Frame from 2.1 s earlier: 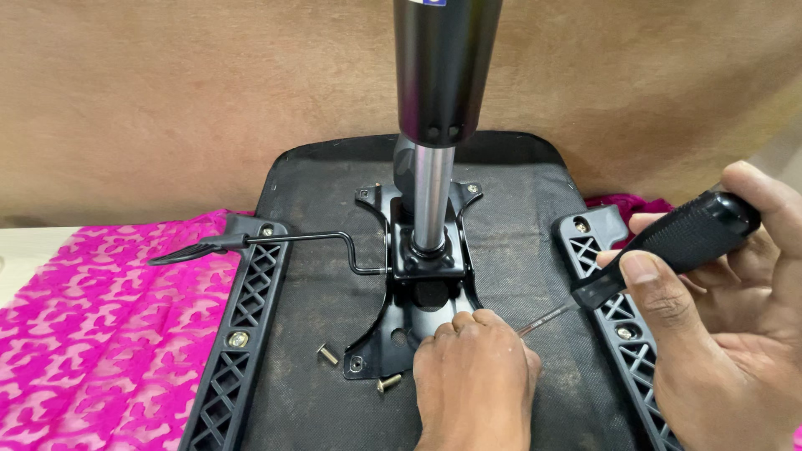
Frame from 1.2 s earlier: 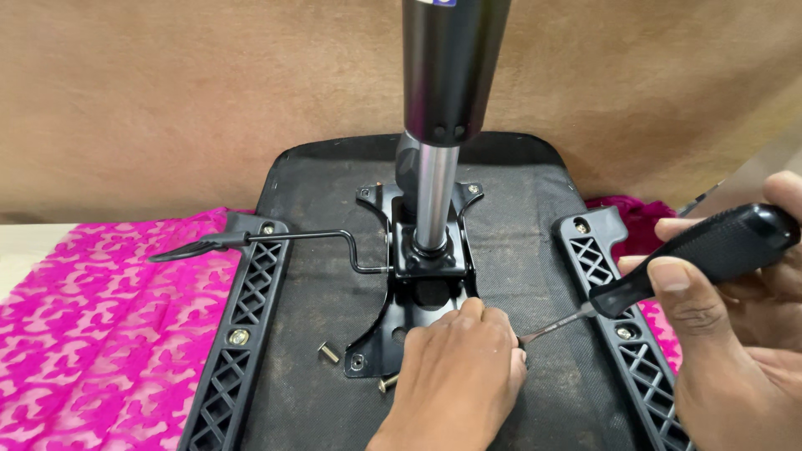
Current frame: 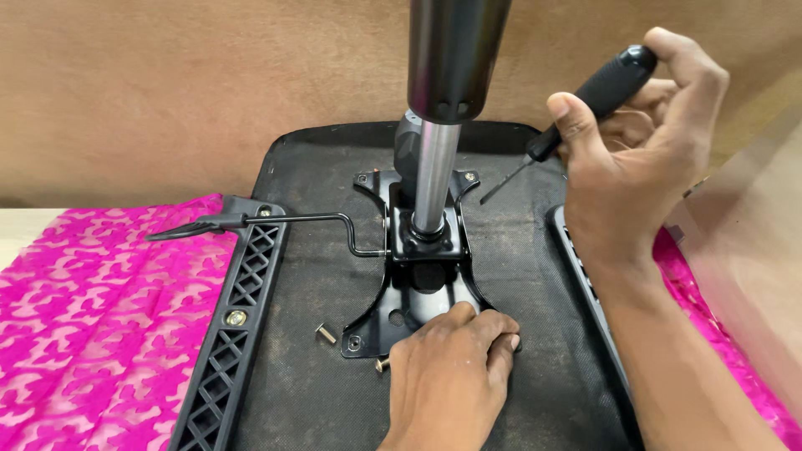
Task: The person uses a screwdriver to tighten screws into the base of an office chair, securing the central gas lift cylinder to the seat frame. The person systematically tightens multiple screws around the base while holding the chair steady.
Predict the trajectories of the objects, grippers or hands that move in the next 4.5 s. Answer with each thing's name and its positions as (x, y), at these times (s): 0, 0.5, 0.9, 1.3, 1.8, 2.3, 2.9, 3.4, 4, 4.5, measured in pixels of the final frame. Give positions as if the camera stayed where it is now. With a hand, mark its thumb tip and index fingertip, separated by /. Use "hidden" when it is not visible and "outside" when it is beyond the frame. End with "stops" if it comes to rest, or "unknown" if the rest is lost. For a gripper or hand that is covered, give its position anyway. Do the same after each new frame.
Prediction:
black-handled screwdriver: (570, 120) (518, 92) (517, 94) (511, 88) (507, 86) stops
right hand: (560, 118)/(642, 58) (501, 66)/(563, 17) (509, 67)/(566, 20) (498, 61)/(546, 3) (484, 44)/outside (499, 33)/outside (505, 31)/(522, 3) (515, 35)/(533, 2) (485, 36)/outside (503, 30)/outside

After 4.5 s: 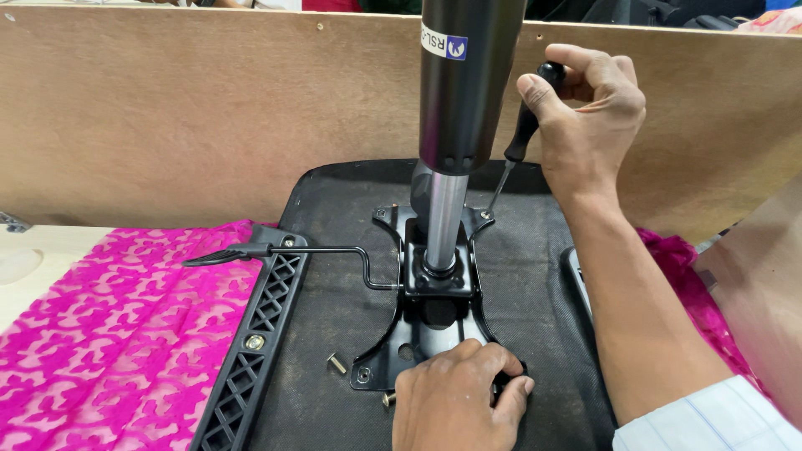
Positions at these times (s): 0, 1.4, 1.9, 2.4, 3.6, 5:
right hand: (525, 84)/(549, 56) (510, 81)/(533, 55) (509, 84)/(533, 55) (507, 86)/(528, 52) (548, 84)/(552, 60) (541, 92)/(554, 61)

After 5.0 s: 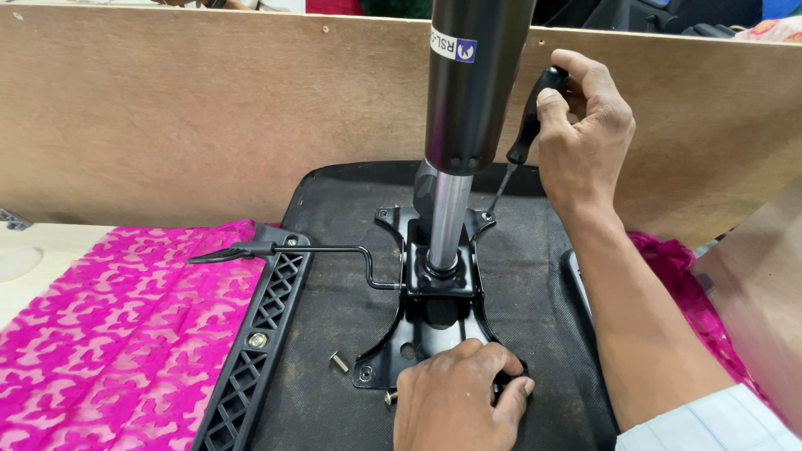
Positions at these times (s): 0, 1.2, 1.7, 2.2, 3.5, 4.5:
left hand: (523, 388)/(510, 378) (525, 382)/(508, 375) (523, 381)/(498, 358) (521, 374)/(496, 361) (522, 402)/(503, 383) (533, 374)/(512, 353)
right hand: (543, 95)/(556, 65) (530, 100)/(545, 65) (510, 96)/(535, 62) (526, 96)/(551, 59) (526, 107)/(554, 65) (530, 105)/(559, 62)

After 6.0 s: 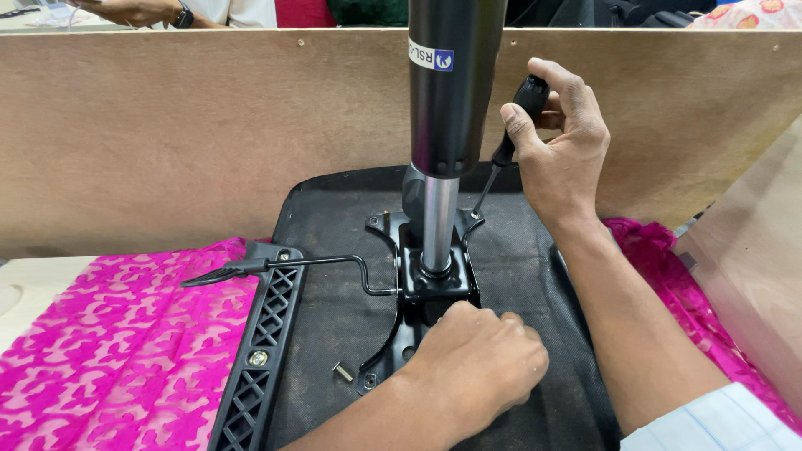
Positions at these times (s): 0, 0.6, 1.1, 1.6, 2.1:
left hand: (512, 379)/(505, 374) (543, 396)/(524, 353) (508, 397)/(499, 379) (515, 392)/(506, 381) (518, 397)/(509, 379)

